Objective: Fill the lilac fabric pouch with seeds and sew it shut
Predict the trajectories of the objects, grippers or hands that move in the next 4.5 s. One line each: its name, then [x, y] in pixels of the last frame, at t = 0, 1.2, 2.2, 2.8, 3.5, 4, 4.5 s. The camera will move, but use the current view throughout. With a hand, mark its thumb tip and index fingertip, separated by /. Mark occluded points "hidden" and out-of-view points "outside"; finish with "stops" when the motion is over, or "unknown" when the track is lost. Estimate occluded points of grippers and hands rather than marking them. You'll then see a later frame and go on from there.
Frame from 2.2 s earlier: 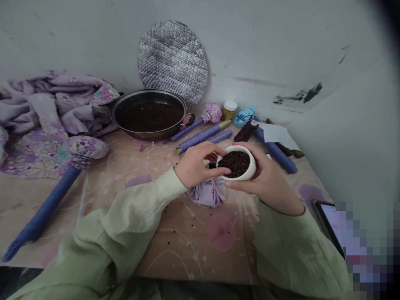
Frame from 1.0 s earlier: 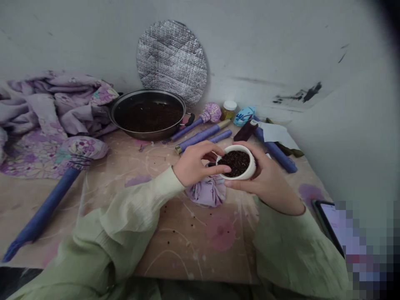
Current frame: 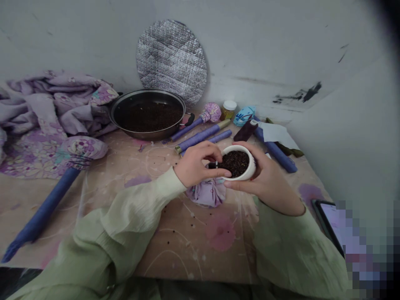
left hand: [231, 176]/[221, 165] [231, 175]/[225, 160] [230, 174]/[223, 163] [230, 174]/[226, 159] [230, 174]/[226, 160] [230, 174]/[225, 162] [231, 174]/[226, 158]

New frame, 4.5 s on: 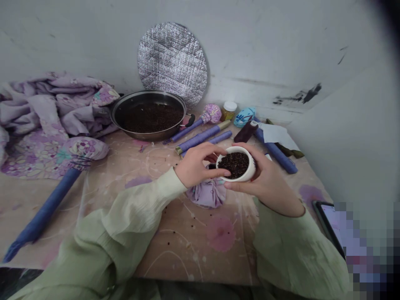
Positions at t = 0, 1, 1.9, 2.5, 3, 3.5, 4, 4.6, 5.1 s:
left hand: [231, 175]/[227, 159] [231, 175]/[225, 162] [230, 174]/[224, 164] [230, 173]/[222, 166] [230, 173]/[224, 165] [230, 173]/[225, 164] stops

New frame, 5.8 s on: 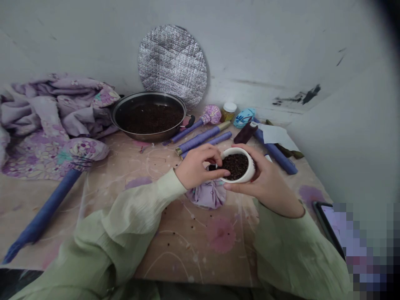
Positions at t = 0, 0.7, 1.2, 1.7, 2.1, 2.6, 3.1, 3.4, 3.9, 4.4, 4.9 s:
white cup of seeds: [238, 166] [237, 166] [236, 165] [235, 157] [230, 160] stops
left hand: [229, 173]/[221, 167] [230, 173]/[224, 160] [224, 151]/[223, 154] [221, 149]/[220, 150] [209, 151]/[208, 149] [166, 206]/[167, 206] [168, 210]/[168, 212] [168, 207]/[167, 208] [194, 183]/[194, 164] [206, 191]/[208, 170] [201, 191]/[203, 170]
right hand: [224, 185]/[232, 150] [225, 185]/[233, 152] [223, 183]/[236, 152] [225, 165]/[237, 148] [222, 167]/[233, 151] [240, 160]/[256, 146] [250, 168]/[258, 159] [249, 171]/[255, 163] [240, 175]/[242, 167] [239, 174]/[239, 168] [203, 184]/[210, 170]

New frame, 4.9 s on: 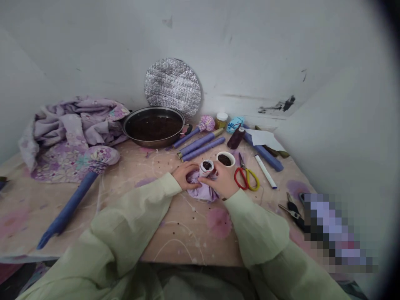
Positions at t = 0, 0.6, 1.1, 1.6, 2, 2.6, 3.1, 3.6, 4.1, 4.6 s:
rolled paper funnel: [206, 167] [207, 166] [209, 167] [207, 172] [209, 171] [207, 163] [209, 158] stops
left hand: [200, 187]/[201, 170] [202, 186]/[201, 172] [202, 183]/[200, 171] [202, 185]/[200, 172] [206, 188]/[205, 164] [221, 170]/[214, 162] [227, 165]/[217, 158] [228, 166]/[220, 158] stops
right hand: [201, 179]/[206, 168] [202, 177]/[206, 171] [204, 177]/[206, 170] [206, 178]/[203, 170] [205, 178]/[204, 170] [203, 183]/[205, 171] [205, 177]/[210, 176] stops

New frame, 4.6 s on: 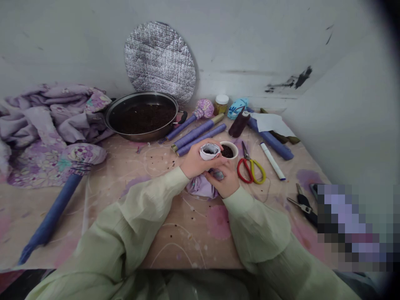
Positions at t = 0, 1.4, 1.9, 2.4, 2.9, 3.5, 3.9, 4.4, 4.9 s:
left hand: [231, 163]/[222, 151] [230, 164]/[222, 151] [231, 165]/[223, 152] [230, 164]/[222, 150] [201, 138]/[203, 125] [198, 180]/[197, 177] stops

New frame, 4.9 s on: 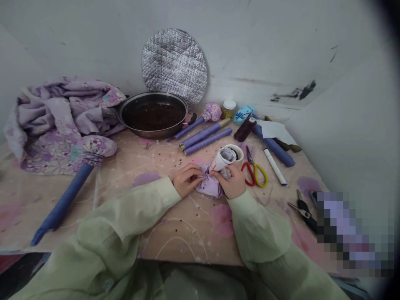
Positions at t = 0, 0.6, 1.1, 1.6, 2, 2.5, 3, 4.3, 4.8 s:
rolled paper funnel: [224, 158] [222, 157] [226, 163] [225, 157] [223, 158] [221, 158] [223, 159] [219, 161] [217, 175]

